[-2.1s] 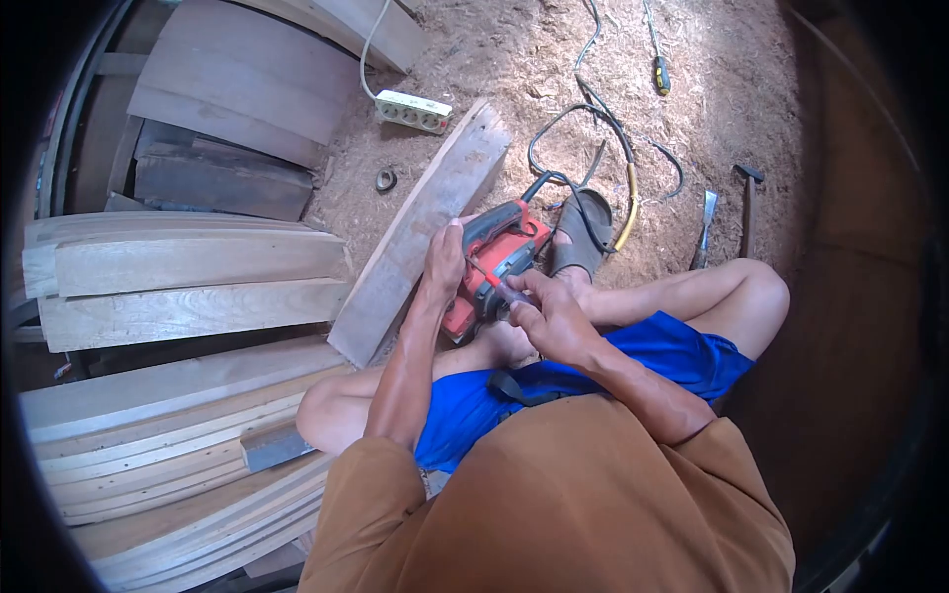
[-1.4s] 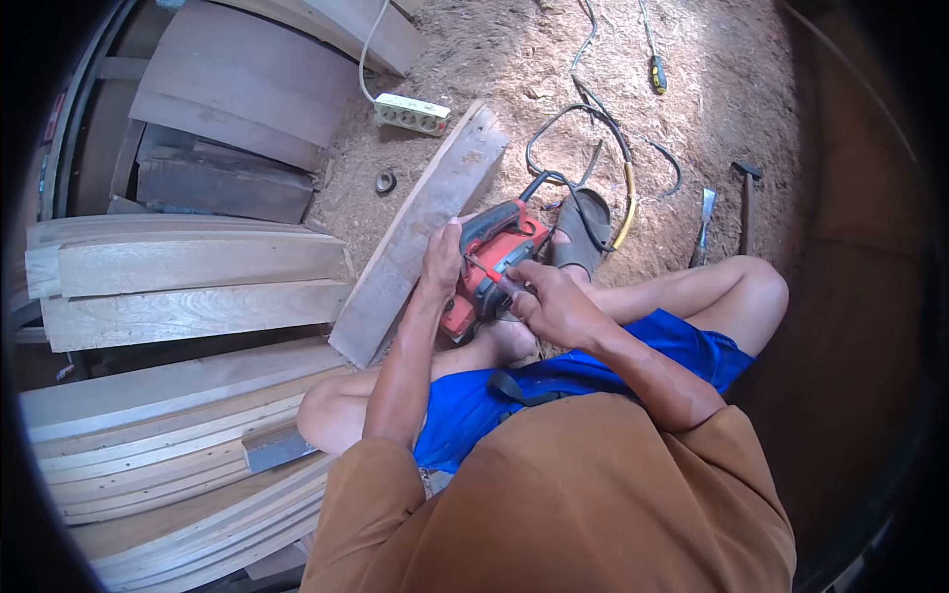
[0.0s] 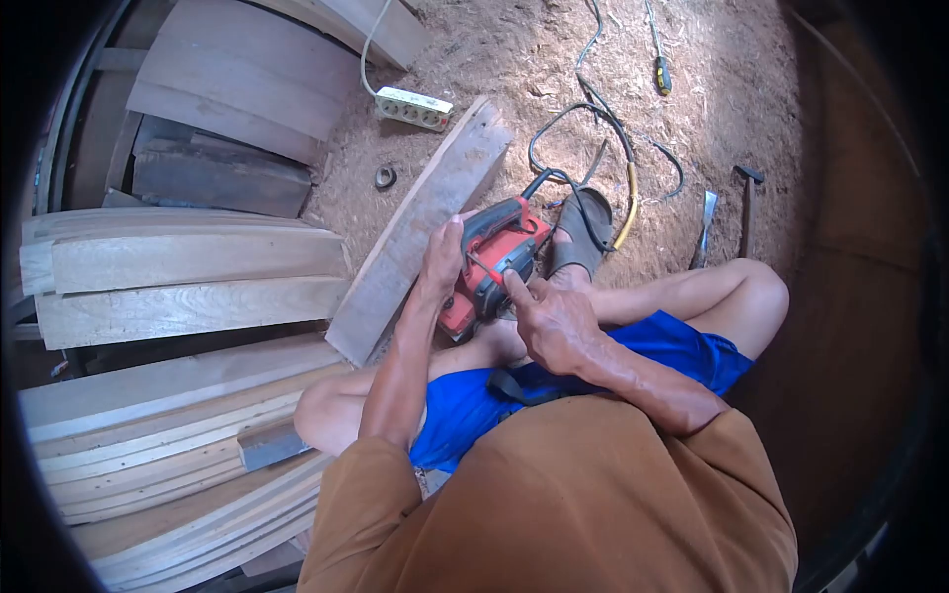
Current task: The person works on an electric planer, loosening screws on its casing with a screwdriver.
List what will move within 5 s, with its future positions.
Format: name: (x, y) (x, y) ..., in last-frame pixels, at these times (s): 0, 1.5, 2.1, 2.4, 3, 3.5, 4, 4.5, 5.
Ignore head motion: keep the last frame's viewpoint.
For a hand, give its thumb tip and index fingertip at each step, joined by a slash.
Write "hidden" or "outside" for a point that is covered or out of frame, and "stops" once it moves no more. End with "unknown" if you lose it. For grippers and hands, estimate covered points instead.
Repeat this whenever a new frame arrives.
red-tipped handle screwdriver: (501, 280) (507, 279) (510, 279) (508, 281) (535, 301) (513, 289) stops
left hand: (456, 216)/(482, 218) (456, 216)/(477, 214) (458, 216)/(481, 216) (457, 218)/(477, 217) (472, 237)/(466, 214) (454, 222)/(454, 208) (456, 223)/(456, 208) (449, 210)/(472, 205) (447, 211)/(472, 206)
right hand: (529, 323)/(513, 277) (516, 281)/(514, 281) (519, 287)/(514, 271) (515, 283)/(510, 280) (555, 325)/(545, 288) (535, 312)/(522, 294) (532, 309)/(517, 291) (527, 319)/(517, 297) (514, 292)/(518, 296)

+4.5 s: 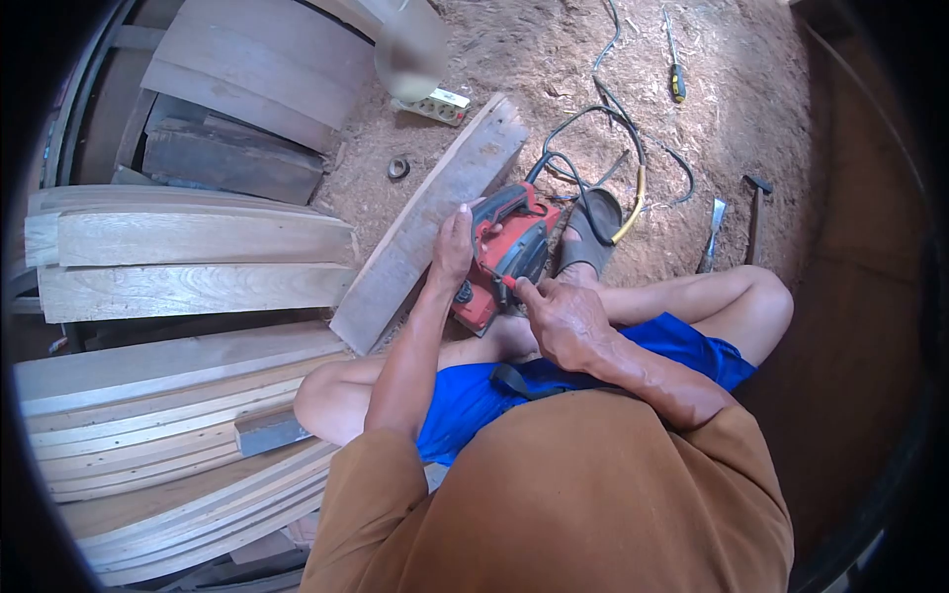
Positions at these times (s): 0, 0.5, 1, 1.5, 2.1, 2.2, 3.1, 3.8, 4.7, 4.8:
red-tipped handle screwdriver: (513, 285) (519, 285) (515, 287) (525, 284) (517, 281) (517, 283) (527, 282) (537, 289) (520, 286) (520, 285)
left hand: (463, 202)/(486, 199) (461, 203)/(485, 200) (461, 205)/(485, 201) (466, 205)/(489, 201) (464, 205)/(486, 201) (465, 205)/(489, 201) (474, 270)/(467, 232) (481, 252)/(472, 217) (475, 239)/(465, 209) (473, 238)/(467, 212)
right hand: (536, 314)/(527, 291) (524, 287)/(527, 291) (526, 302)/(522, 284) (539, 285)/(528, 281) (551, 308)/(533, 285) (543, 302)/(531, 283) (548, 291)/(548, 277) (558, 312)/(545, 287) (540, 303)/(530, 282) (538, 305)/(531, 284)

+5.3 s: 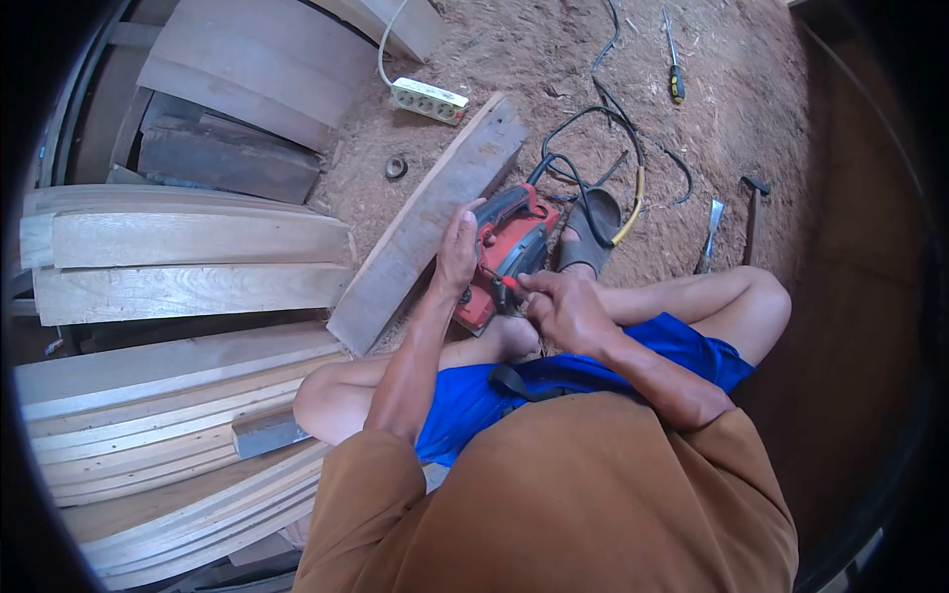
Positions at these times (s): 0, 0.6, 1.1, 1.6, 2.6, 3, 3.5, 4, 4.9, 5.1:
red-tipped handle screwdriver: (516, 285) (511, 280) (520, 278) (521, 283) (538, 288) (528, 286) (520, 291) (514, 287) stops
right hand: (529, 301)/(523, 284) (537, 313)/(527, 290) (535, 293)/(528, 275) (538, 293)/(536, 279) (561, 311)/(551, 285) (554, 304)/(544, 282) (531, 302)/(526, 281) (532, 312)/(521, 279) (533, 320)/(525, 298) (525, 308)/(519, 285)

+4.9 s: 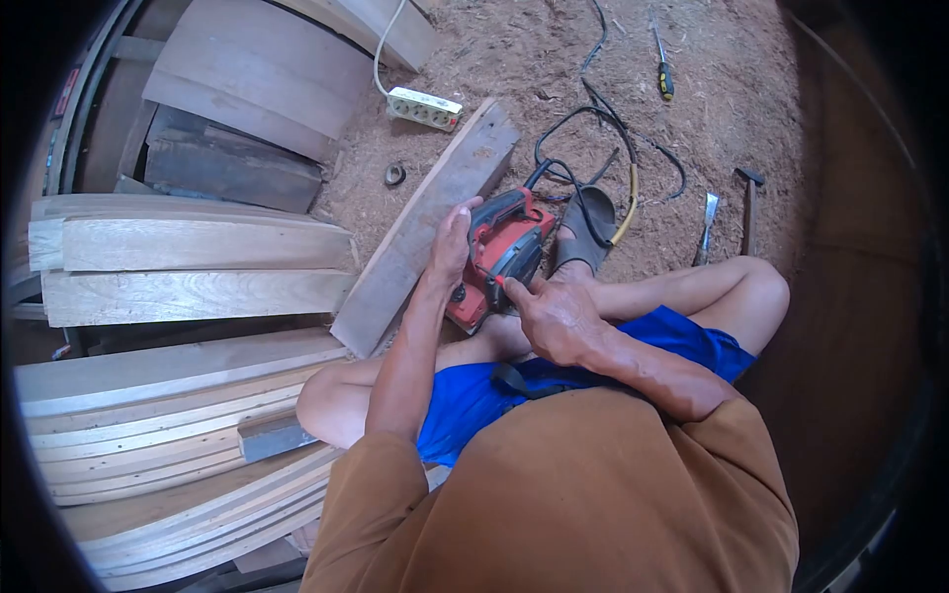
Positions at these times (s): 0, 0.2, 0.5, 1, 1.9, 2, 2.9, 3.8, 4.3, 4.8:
red-tipped handle screwdriver: (503, 282) (507, 282) (513, 283) (507, 286) (522, 271) (521, 269) (514, 268) (523, 264) (517, 288) (511, 286)
right hand: (528, 314)/(520, 294) (521, 304)/(514, 282) (529, 292)/(530, 272) (519, 302)/(516, 290) (544, 294)/(530, 266) (543, 292)/(529, 263) (536, 294)/(523, 269) (535, 278)/(528, 261) (535, 308)/(525, 288) (534, 312)/(522, 291)

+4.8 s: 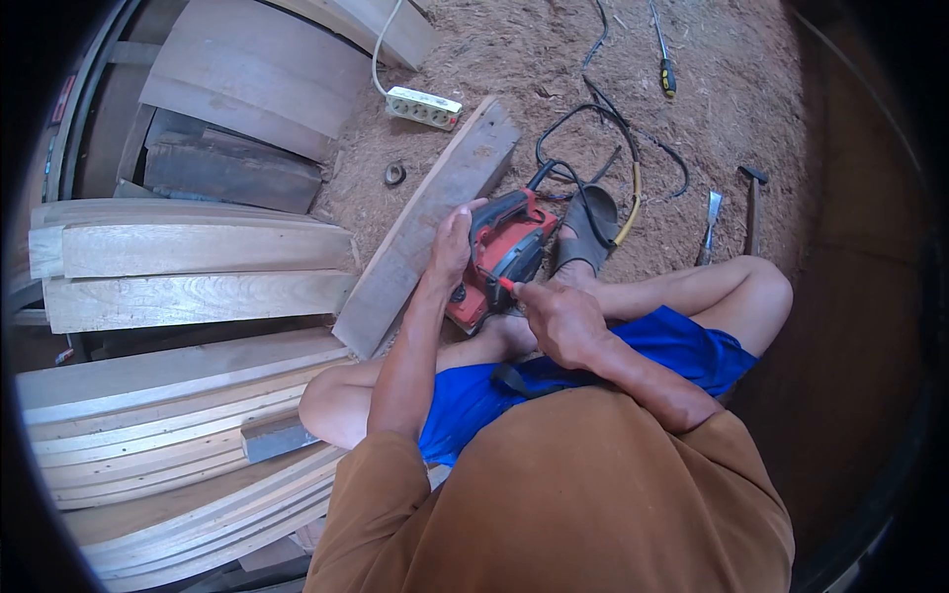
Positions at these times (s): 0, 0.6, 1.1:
right hand: (535, 314)/(523, 293) (526, 308)/(526, 299) (520, 295)/(521, 297)

